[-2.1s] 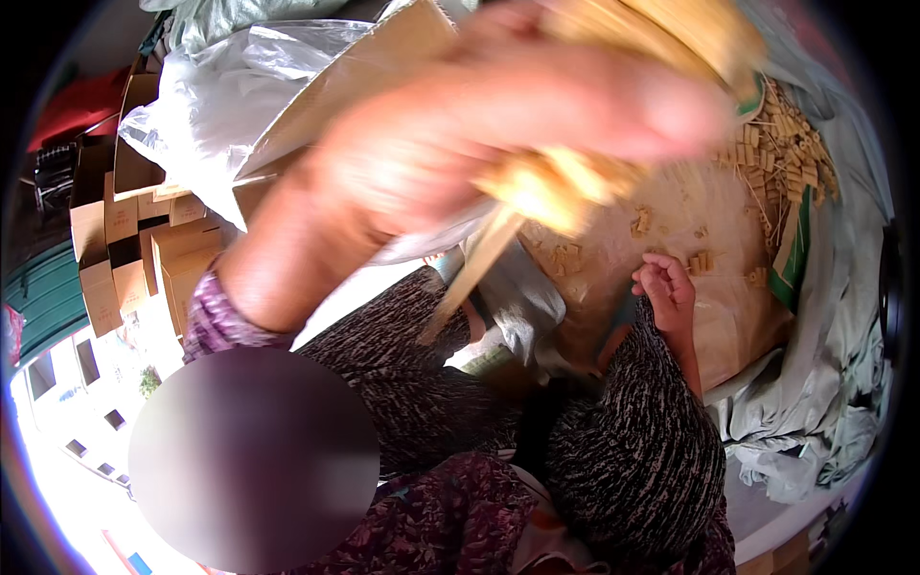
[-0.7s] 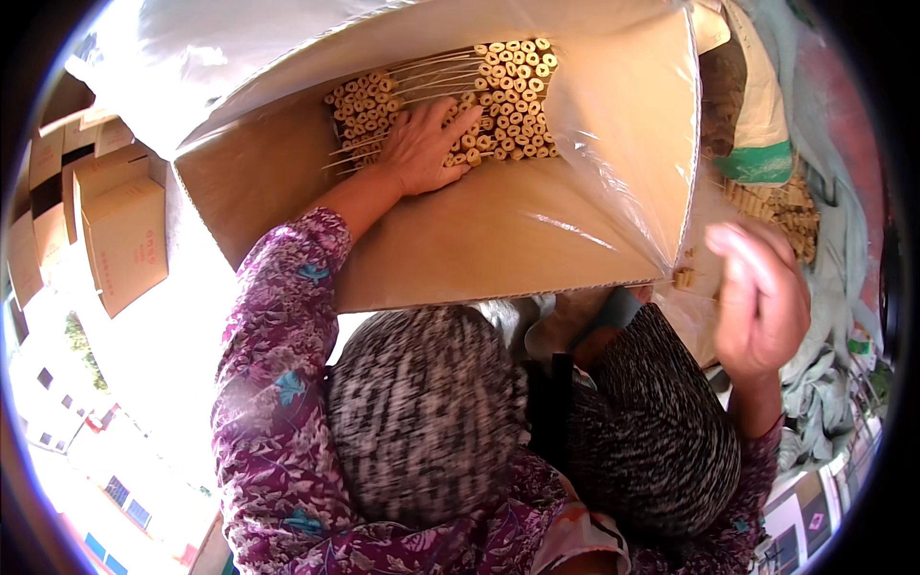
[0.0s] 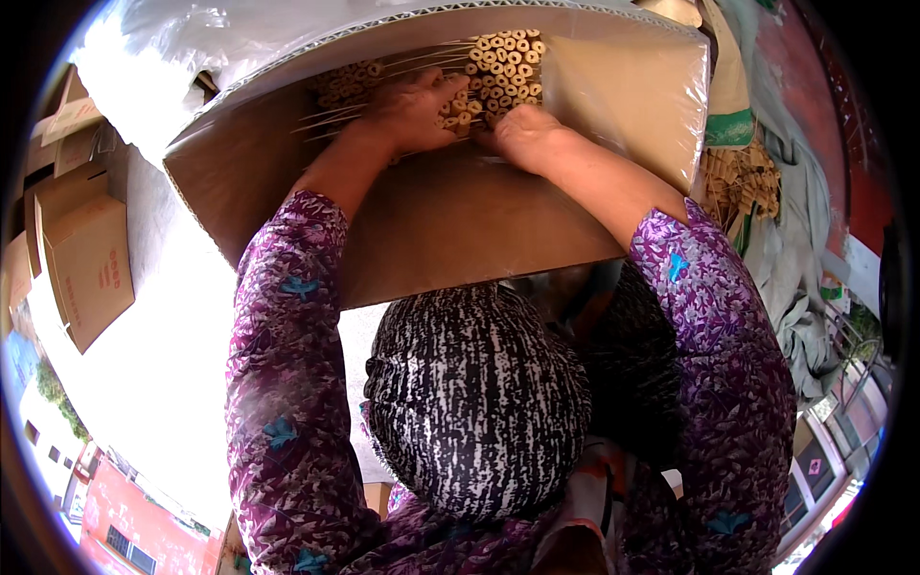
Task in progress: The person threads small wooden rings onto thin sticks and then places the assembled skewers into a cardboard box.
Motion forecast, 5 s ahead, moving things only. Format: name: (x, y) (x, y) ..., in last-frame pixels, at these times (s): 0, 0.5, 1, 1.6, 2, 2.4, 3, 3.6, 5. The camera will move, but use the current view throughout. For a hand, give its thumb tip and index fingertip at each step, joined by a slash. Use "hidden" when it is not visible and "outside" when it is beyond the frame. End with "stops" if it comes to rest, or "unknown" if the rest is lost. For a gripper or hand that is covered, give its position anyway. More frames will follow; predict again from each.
bundle of ring skewers: (443, 108) (448, 108) (448, 111) (438, 133) (452, 129) (454, 135) (448, 132) (439, 134) (430, 137)
left hand: (453, 135)/(466, 77) (451, 128)/(463, 72) (451, 132)/(465, 76) (445, 153)/(477, 103) (458, 156)/(477, 104) (455, 161)/(470, 109) (430, 137)/(451, 99) (420, 126)/(433, 98) (418, 126)/(432, 98)
right hand: (481, 142)/(491, 131) (497, 144)/(491, 136) (490, 137)/(495, 124) (509, 131)/(506, 129) (502, 131)/(498, 121) (518, 143)/(506, 139) (519, 124)/(497, 125) (504, 114)/(468, 96) (471, 77)/(452, 69)

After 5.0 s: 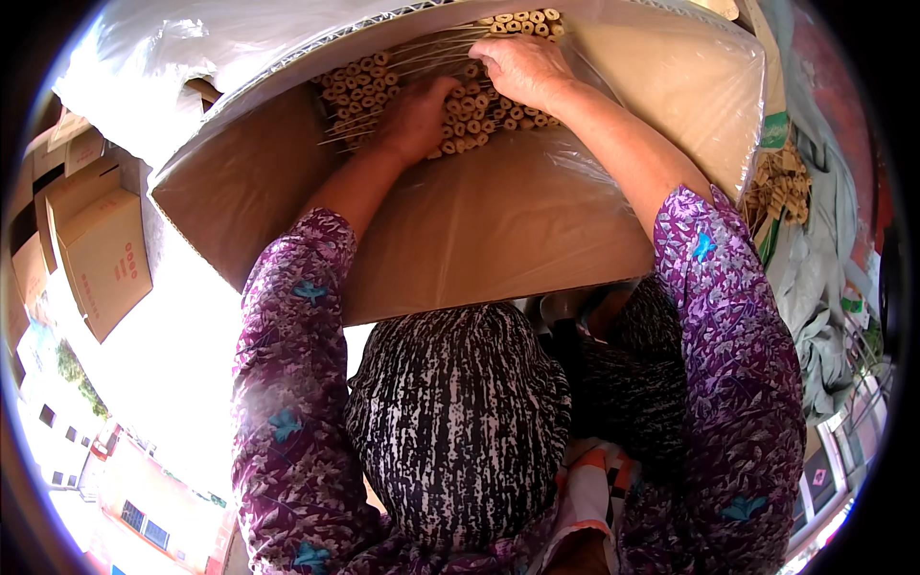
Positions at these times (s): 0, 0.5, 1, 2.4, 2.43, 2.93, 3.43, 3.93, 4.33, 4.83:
right hand: (498, 61)/(479, 53) (509, 73)/(468, 68) (487, 68)/(464, 62) (493, 78)/(485, 76) (495, 75)/(487, 74) (504, 77)/(495, 80) (513, 88)/(490, 84) (515, 84)/(495, 80) (517, 85)/(501, 83) (506, 81)/(510, 78)

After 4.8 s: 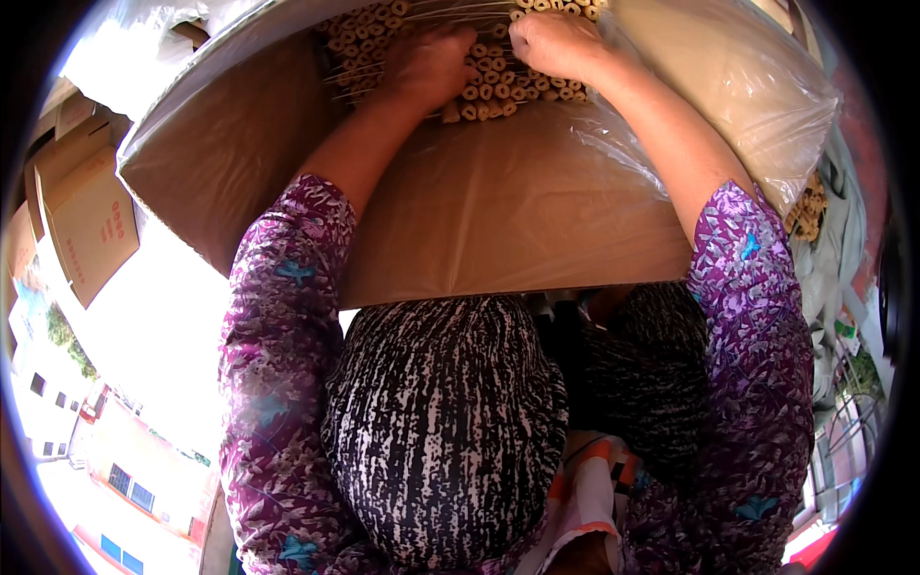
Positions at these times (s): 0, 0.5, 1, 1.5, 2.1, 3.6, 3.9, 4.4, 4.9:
bundle of ring skewers: (482, 83) (481, 71) (507, 92) (495, 84) (476, 76) (494, 78) stops
left hand: (471, 71)/(467, 41) (457, 71)/(463, 40) (459, 72)/(474, 46) (430, 62)/(432, 24) (461, 39)/(436, 40) (487, 57)/(475, 53) (486, 55)/(473, 56) (484, 50)/(470, 50) (443, 26)/(433, 33)
right hand: (522, 54)/(526, 52) (489, 97)/(485, 100) (496, 51)/(497, 38) (812, 205)/(805, 181) (654, 229)/(646, 220) (697, 195)/(730, 121) (693, 191)/(727, 116) (683, 200)/(721, 120) (680, 216)/(693, 155)

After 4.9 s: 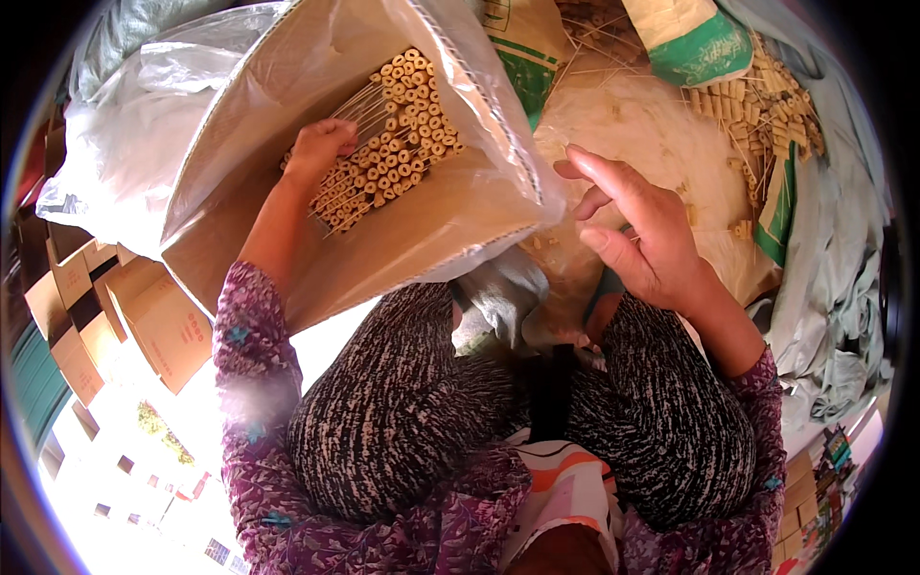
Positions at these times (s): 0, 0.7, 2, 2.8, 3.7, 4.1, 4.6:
bundle of ring skewers: hidden (667, 215) (683, 177) (671, 179) (650, 175) (639, 179) (640, 174)
left hand: (354, 124)/(355, 131) (639, 341)/(656, 326) (628, 124)/(632, 116) (632, 194)/(630, 202) (626, 162)/(619, 154) (633, 153)/(638, 146) (660, 173)/(643, 138)
right hand: (584, 234)/(570, 156) (685, 187)/(685, 175) (659, 187)/(650, 192) (646, 193)/(637, 195) (628, 213)/(621, 206) (626, 217)/(618, 234) (624, 219)/(621, 236)

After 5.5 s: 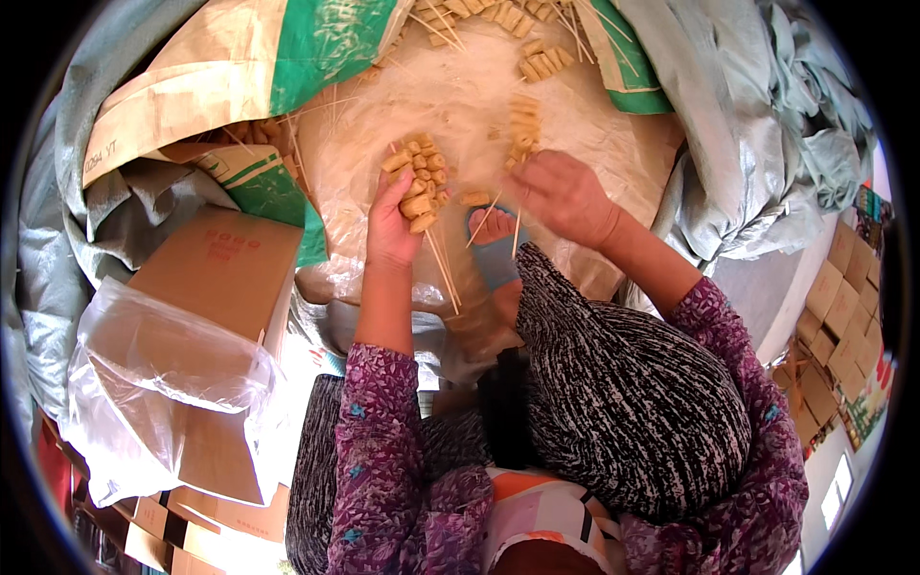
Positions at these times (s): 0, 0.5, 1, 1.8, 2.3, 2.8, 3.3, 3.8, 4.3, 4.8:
bundle of ring skewers: (420, 184) (444, 179) (436, 178) (426, 179) (411, 190) (415, 177) (420, 177) (419, 216) (173, 431) (198, 326)
single skewer of rings: (545, 65) (545, 65) (545, 65) (545, 65) (543, 65) (494, 120) (454, 168) hidden hidden hidden
left hand: (406, 171)/(402, 142) (391, 157)/(426, 136) (439, 163)/(408, 139) (397, 165)/(419, 145) (369, 186)/(407, 151) (383, 173)/(404, 141) (382, 176)/(416, 142) (405, 218)/(421, 146) (206, 420)/(130, 404) (217, 330)/(209, 301)
right hand: (529, 200)/(506, 178) (483, 264)/(451, 251) (482, 243)/(459, 216) (471, 178)/(453, 151) (525, 103)/(529, 103) (496, 172)/(495, 175) (468, 221)/(465, 224) (466, 196)/(457, 192) (296, 403)/(264, 421) (359, 423)/(336, 449)

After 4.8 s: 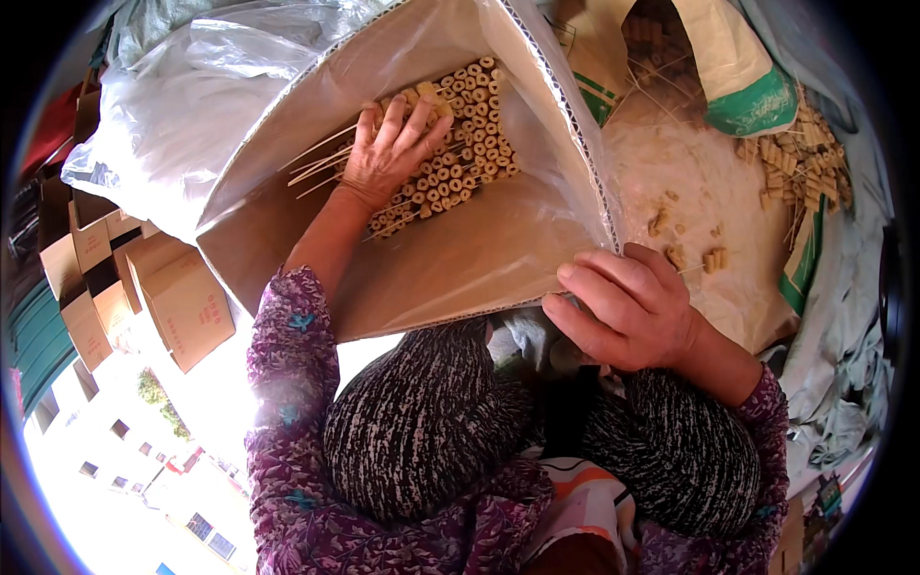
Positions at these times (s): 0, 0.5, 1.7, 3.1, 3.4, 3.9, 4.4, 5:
left hand: (414, 140)/(447, 115) (409, 140)/(440, 108) (414, 132)/(422, 96) (407, 139)/(422, 101) (430, 156)/(416, 109) (446, 155)/(428, 104) (434, 147)/(424, 106) (393, 151)/(387, 155)
right hand: (573, 305)/(560, 306) (581, 308)/(565, 314) (578, 285)/(560, 281) (580, 289)/(567, 286) (578, 290)/(569, 292) (578, 267)/(558, 259) (583, 258)/(565, 256) (591, 251)/(574, 257)

